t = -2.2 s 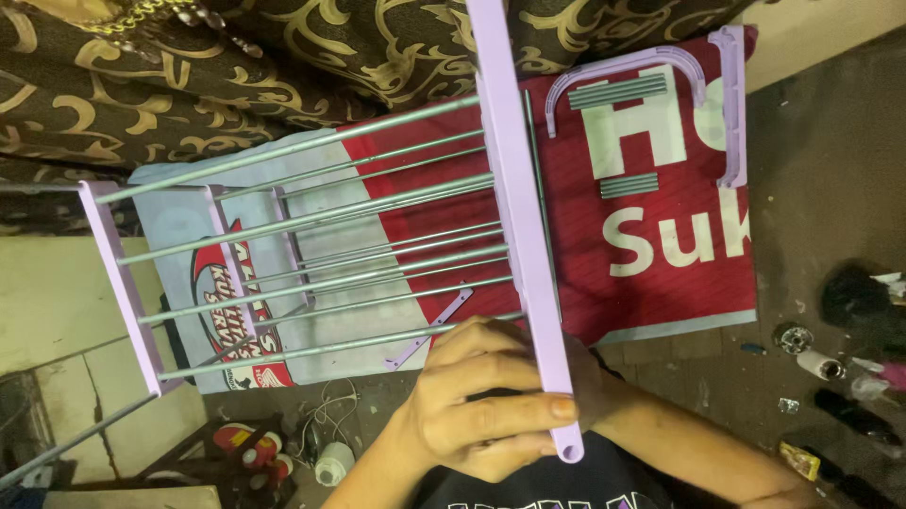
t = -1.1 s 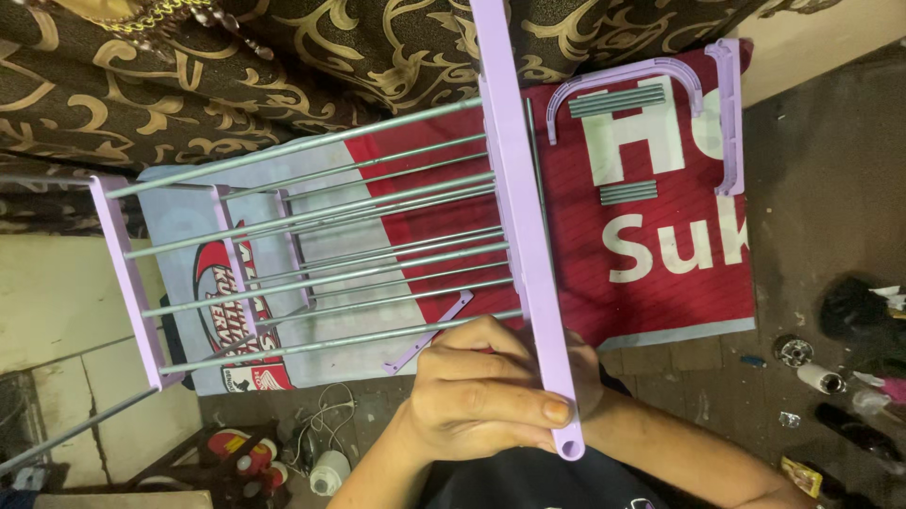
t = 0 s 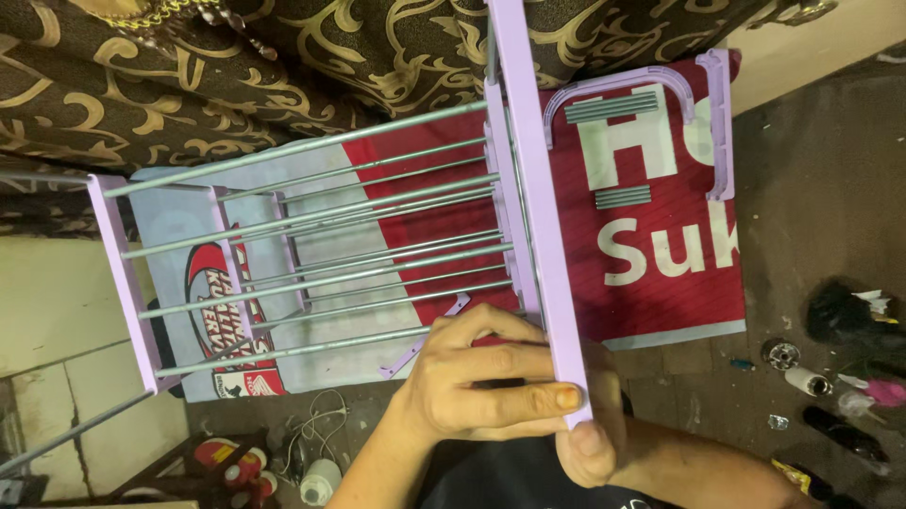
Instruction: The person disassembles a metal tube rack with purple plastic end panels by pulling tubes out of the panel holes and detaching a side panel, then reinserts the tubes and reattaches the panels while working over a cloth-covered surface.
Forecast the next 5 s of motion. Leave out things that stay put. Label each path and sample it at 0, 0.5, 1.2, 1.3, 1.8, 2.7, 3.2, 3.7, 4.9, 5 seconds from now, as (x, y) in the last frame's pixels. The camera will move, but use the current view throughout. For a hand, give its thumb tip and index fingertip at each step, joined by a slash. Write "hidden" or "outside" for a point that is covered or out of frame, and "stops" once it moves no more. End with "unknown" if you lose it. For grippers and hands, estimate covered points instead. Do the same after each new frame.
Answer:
purple plastic end panel: (539, 191) (545, 178) (554, 176) (556, 177) (536, 200) (577, 171) stops
purple plastic end panel: (425, 336) (425, 336) (425, 336) (425, 336) (425, 336) (433, 344) (448, 365) (243, 414) outside outside
left hand: (580, 417)/(580, 395) (559, 429)/(565, 390) outside outside outside (441, 348)/(432, 325) (461, 392)/(444, 381) (260, 466)/(236, 426) outside outside
right hand: (592, 442)/(516, 367) (581, 395)/(535, 342) (582, 353)/(563, 354) (583, 356)/(562, 353) (577, 411)/(536, 362) (563, 320)/(564, 316) (490, 416)/(489, 393) (344, 431)/(333, 406) outside outside

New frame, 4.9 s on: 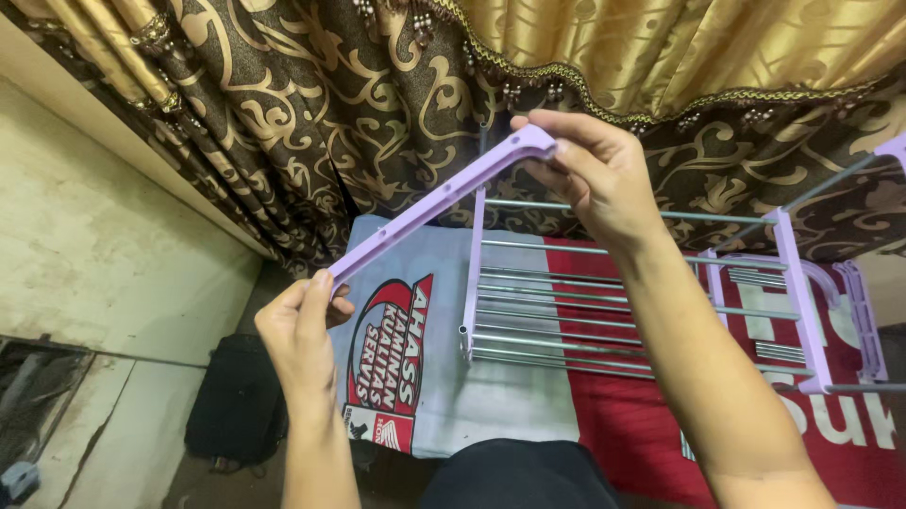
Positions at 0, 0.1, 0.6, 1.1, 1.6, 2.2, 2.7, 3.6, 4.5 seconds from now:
purple plastic end panel: (432, 206) (429, 200) (405, 179) (425, 179) (461, 199) (475, 205) (481, 215) (472, 210) (465, 215)
left hand: (321, 275)/(343, 285) (322, 267)/(347, 286) (326, 248)/(350, 259) (370, 250)/(395, 262) (464, 290)/(438, 279) (480, 295)/(462, 283) (491, 304)/(467, 291) (473, 337)/(456, 319) (464, 332)/(445, 295)
right hand: (557, 140)/(535, 115) (547, 128)/(524, 109) (497, 113)/(483, 98) (504, 95)/(489, 90) (495, 112)/(483, 102) (496, 110)/(482, 109) (489, 101)/(494, 121) (482, 310)/(473, 264) (491, 269)/(475, 239)

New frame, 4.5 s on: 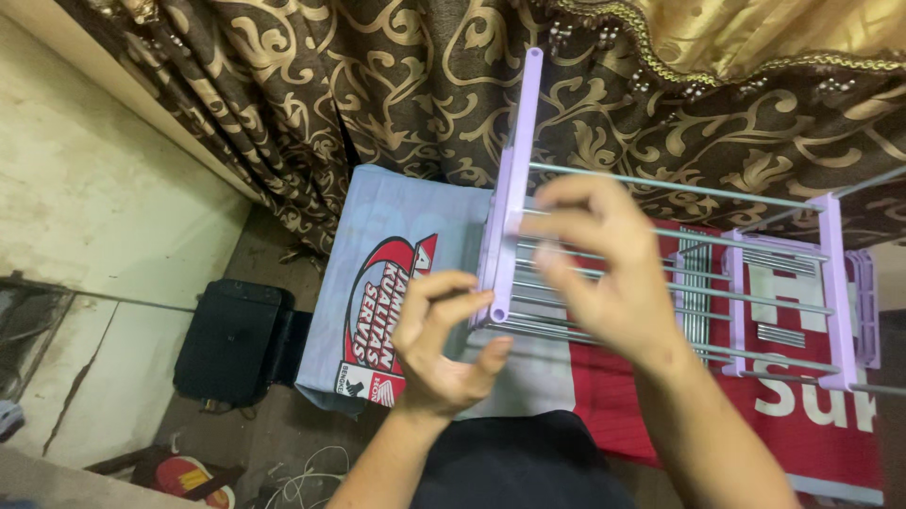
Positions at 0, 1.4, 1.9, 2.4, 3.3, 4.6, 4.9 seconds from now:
purple plastic end panel: (517, 184) (491, 185) (508, 191) stops
long grey metal tube: hidden hidden hidden hidden hidden (806, 347) outside
long grey metal tube: hidden hidden hidden hidden hidden (822, 349) outside
left hand: (504, 321)/(483, 277) (506, 284)/(495, 219) (511, 316)/(492, 253) (709, 455)/(735, 403) (829, 457)/(818, 412) (848, 497)/(832, 475) outside
right hand: (541, 250)/(526, 214) outside outside (905, 473)/outside (797, 387)/(799, 383) (805, 370)/(797, 370) outside

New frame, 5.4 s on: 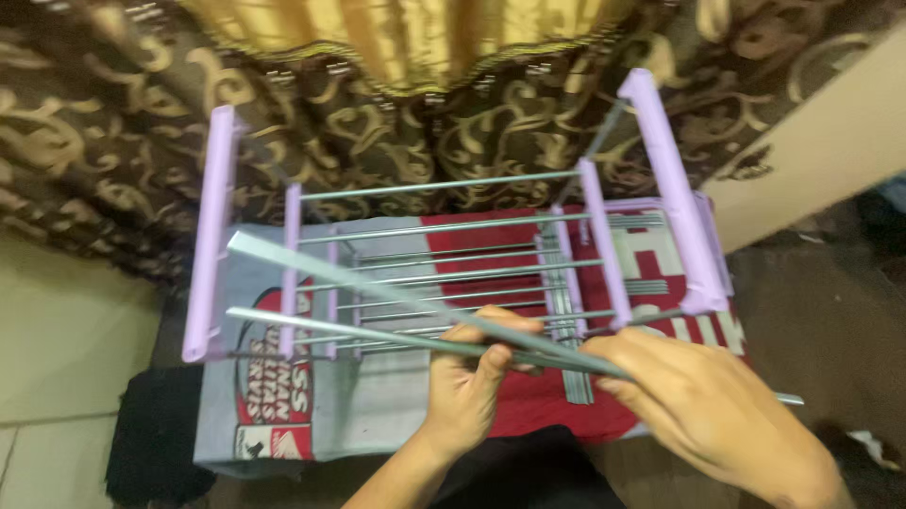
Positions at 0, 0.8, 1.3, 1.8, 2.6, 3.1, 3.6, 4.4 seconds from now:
purple plastic end panel: (674, 187) (674, 187) (674, 187) (674, 187) (671, 187) (673, 186) (678, 186) (555, 80)
long grey metal tube: (446, 311) (527, 205) (463, 290) (422, 276) (410, 147) (408, 144) (409, 111) (437, 96)
long grey metal tube: (510, 355) (439, 413) (436, 397) stops
left hand: (508, 345)/(531, 326) (464, 397)/(458, 395) (473, 392)/(468, 378) (416, 279)/(443, 249) (404, 147)/(421, 142) (403, 143)/(420, 140) (407, 102)/(425, 109) (196, 230)/(222, 213)
right hand: (616, 385)/(600, 351) (610, 320)/(605, 307) (570, 338)/(568, 313) (563, 277)/(545, 240) (648, 110)/(643, 85) (649, 111)/(643, 85) (652, 109)/(645, 87) (551, 88)/(551, 41)

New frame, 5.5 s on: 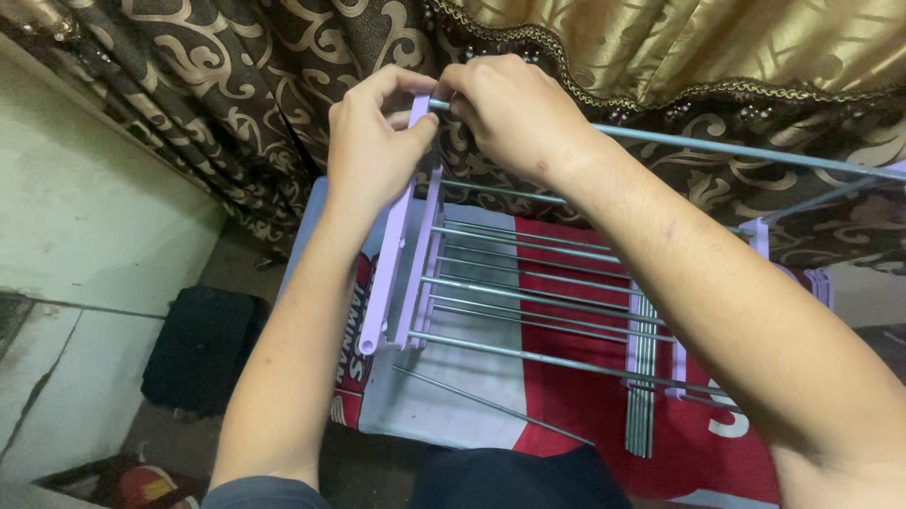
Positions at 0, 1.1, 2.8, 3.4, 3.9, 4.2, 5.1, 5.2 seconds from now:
purple plastic end panel: (897, 170) (897, 170) (897, 170) (897, 170) (897, 170) (897, 170) outside outside
long grey metal tube: (658, 139) (669, 139) hidden (674, 153) stops
long grey metal tube: (493, 406) (493, 406) (493, 406) (504, 420) (532, 405) (576, 287) (608, 259) (610, 260)
left hand: (430, 114)/(431, 89) (424, 121)/(421, 83) (379, 479)/(380, 467) (534, 437)/(540, 422) (560, 457)/(627, 432) (722, 308)/(793, 275) (736, 278)/(788, 253) (736, 277)/(787, 254)
right hand: (457, 103)/(448, 93) (459, 105)/(440, 94) (542, 431)/(543, 419) (564, 436)/(562, 423) outside outside outside outside

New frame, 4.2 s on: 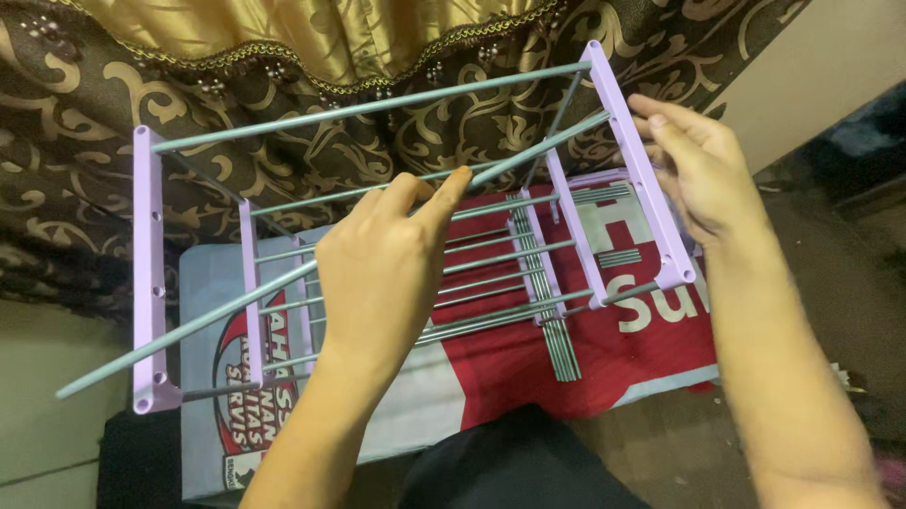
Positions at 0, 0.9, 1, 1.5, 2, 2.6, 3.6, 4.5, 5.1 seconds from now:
purple plastic end panel: (640, 158) (640, 156) (641, 158) (642, 158) (646, 160) (509, 95) stops
purple plastic end panel: (147, 269) (147, 269) (147, 269) (147, 269) (147, 269) (161, 260) (169, 254) stops
long grey metal tube: (347, 252) (378, 214) (379, 214) (377, 178) (389, 164) (374, 163) (393, 162) (398, 162) (414, 158)
left hand: (431, 218)/(461, 168) (464, 189)/(488, 151) (464, 188)/(489, 152) (469, 162)/(478, 144) (481, 146)/(490, 129) (120, 188)/(170, 212) (161, 197)/(183, 208) (150, 194)/(200, 215) (135, 113)/(163, 107)
right hand: (655, 121)/(635, 99) (632, 129)/(618, 101) (633, 129)/(619, 102) (630, 129)/(619, 99) (636, 135)/(626, 108) (365, 186)/(353, 144) (180, 208)/(143, 197) (176, 216)/(156, 207) (154, 143)/(157, 127)

